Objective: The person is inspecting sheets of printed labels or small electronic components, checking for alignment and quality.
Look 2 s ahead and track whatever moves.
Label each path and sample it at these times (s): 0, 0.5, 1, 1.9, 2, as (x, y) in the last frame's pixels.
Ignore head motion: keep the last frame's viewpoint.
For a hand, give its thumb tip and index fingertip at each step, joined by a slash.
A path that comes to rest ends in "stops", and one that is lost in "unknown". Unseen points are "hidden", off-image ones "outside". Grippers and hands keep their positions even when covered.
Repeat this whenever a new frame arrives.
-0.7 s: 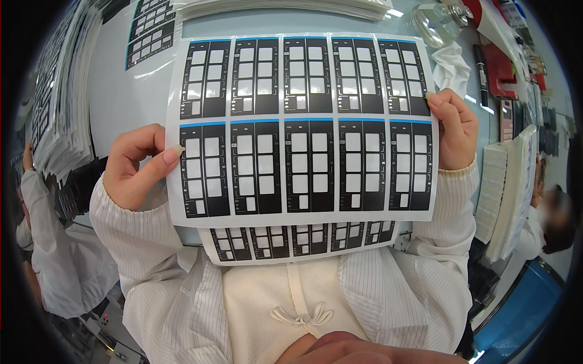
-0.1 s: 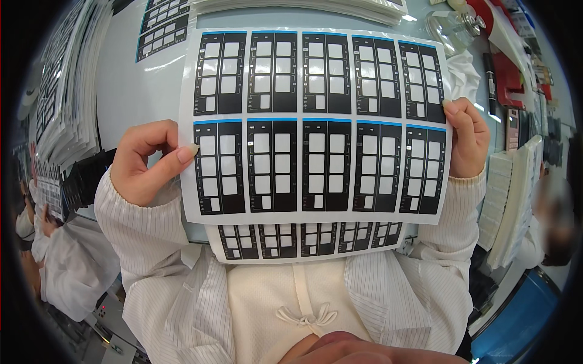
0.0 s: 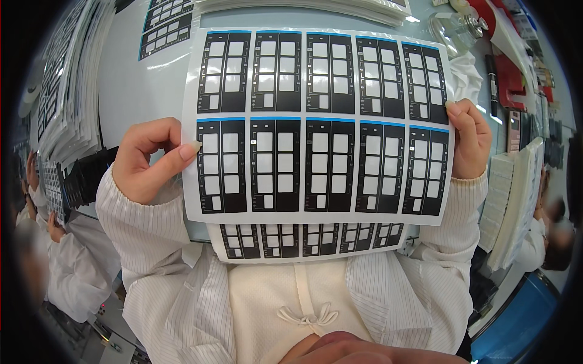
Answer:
left hand: (191, 149)/(179, 161) (191, 146)/(183, 162) (192, 146)/(181, 163) (183, 131)/(175, 151) (184, 130)/(176, 150)

